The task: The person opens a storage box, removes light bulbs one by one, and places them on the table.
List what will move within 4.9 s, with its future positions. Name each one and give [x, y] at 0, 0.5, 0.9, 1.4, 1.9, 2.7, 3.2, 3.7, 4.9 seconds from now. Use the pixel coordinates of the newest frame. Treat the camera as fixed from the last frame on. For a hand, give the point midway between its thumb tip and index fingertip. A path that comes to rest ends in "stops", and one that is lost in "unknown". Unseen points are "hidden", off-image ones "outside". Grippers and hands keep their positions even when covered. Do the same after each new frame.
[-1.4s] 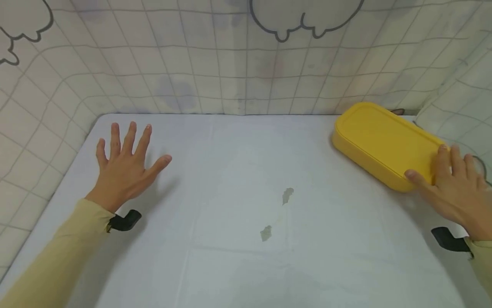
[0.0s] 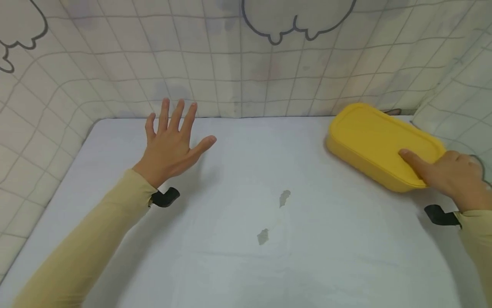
yellow plastic storage box: [382, 157] [375, 160] [369, 166] [360, 173] [355, 180] [335, 184] [311, 185] [283, 187] [245, 193]
yellow plastic lid: [387, 144] [378, 147] [373, 154] [364, 163] [357, 171] [336, 175] [312, 176] [283, 179] [245, 187]
right hand: [423, 158] [413, 163] [409, 165] [399, 175] [391, 177] [369, 179] [345, 177] [317, 177] [282, 182]

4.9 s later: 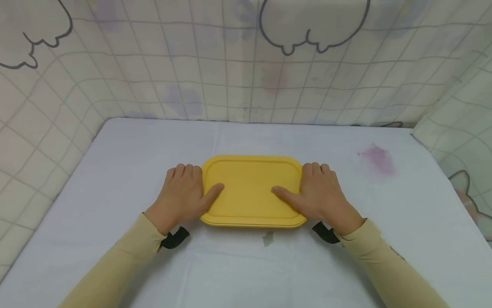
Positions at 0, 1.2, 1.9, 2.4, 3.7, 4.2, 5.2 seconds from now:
left hand: [209, 187] [208, 188] [203, 167] [205, 169] [202, 175] stops
right hand: [289, 186] [291, 186] [297, 171] [298, 173] stops

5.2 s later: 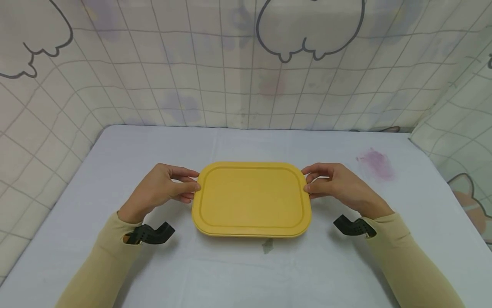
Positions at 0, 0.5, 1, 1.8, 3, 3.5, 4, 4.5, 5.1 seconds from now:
yellow plastic lid: [252, 198] [252, 197] [251, 193] [250, 184] [252, 153] [253, 140] [252, 136] [252, 143] [252, 149]
left hand: [201, 182] [200, 180] [200, 174] [198, 165] [203, 138] [207, 128] [209, 125] [212, 134] [212, 142]
right hand: [300, 181] [301, 179] [302, 174] [300, 168] [300, 140] [297, 129] [293, 126] [291, 133] [288, 141]

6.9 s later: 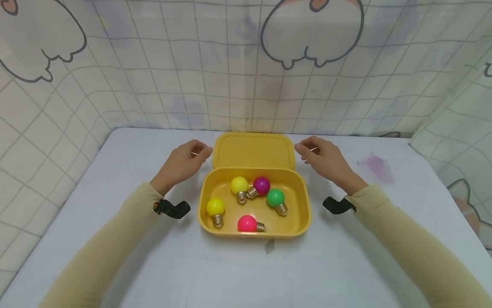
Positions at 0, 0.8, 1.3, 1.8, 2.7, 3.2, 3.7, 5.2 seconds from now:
green light bulb: [277, 200] [277, 200] [277, 200] [277, 200] [276, 200] [273, 204] [270, 207] [264, 215]
left hand: [211, 151] [212, 174] [211, 183] [204, 187] stops
right hand: [294, 146] [284, 174] [270, 188] [267, 192] [269, 196] [270, 202] [269, 206] [265, 213]

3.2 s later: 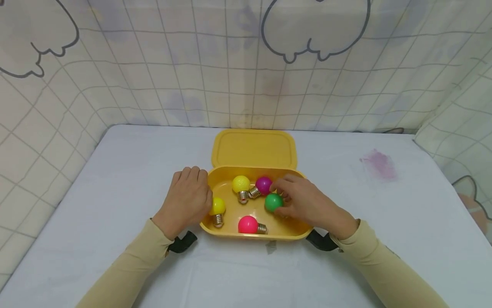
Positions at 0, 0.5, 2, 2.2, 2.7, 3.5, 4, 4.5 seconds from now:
green light bulb: [274, 204] [272, 207] [266, 215] [266, 215] [268, 217] [265, 211] [267, 210] [272, 204]
right hand: [272, 201] [270, 206] [267, 213] [266, 214] [266, 217] [265, 210] [267, 209] [272, 204]

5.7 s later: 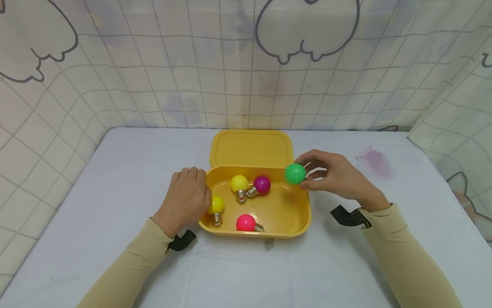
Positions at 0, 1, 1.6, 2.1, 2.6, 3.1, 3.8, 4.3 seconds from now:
green light bulb: [296, 174] [314, 166] [319, 167] [320, 168] stops
right hand: [296, 175] [311, 167] [316, 167] [316, 169] [317, 170] [317, 169] [327, 160] [321, 157]

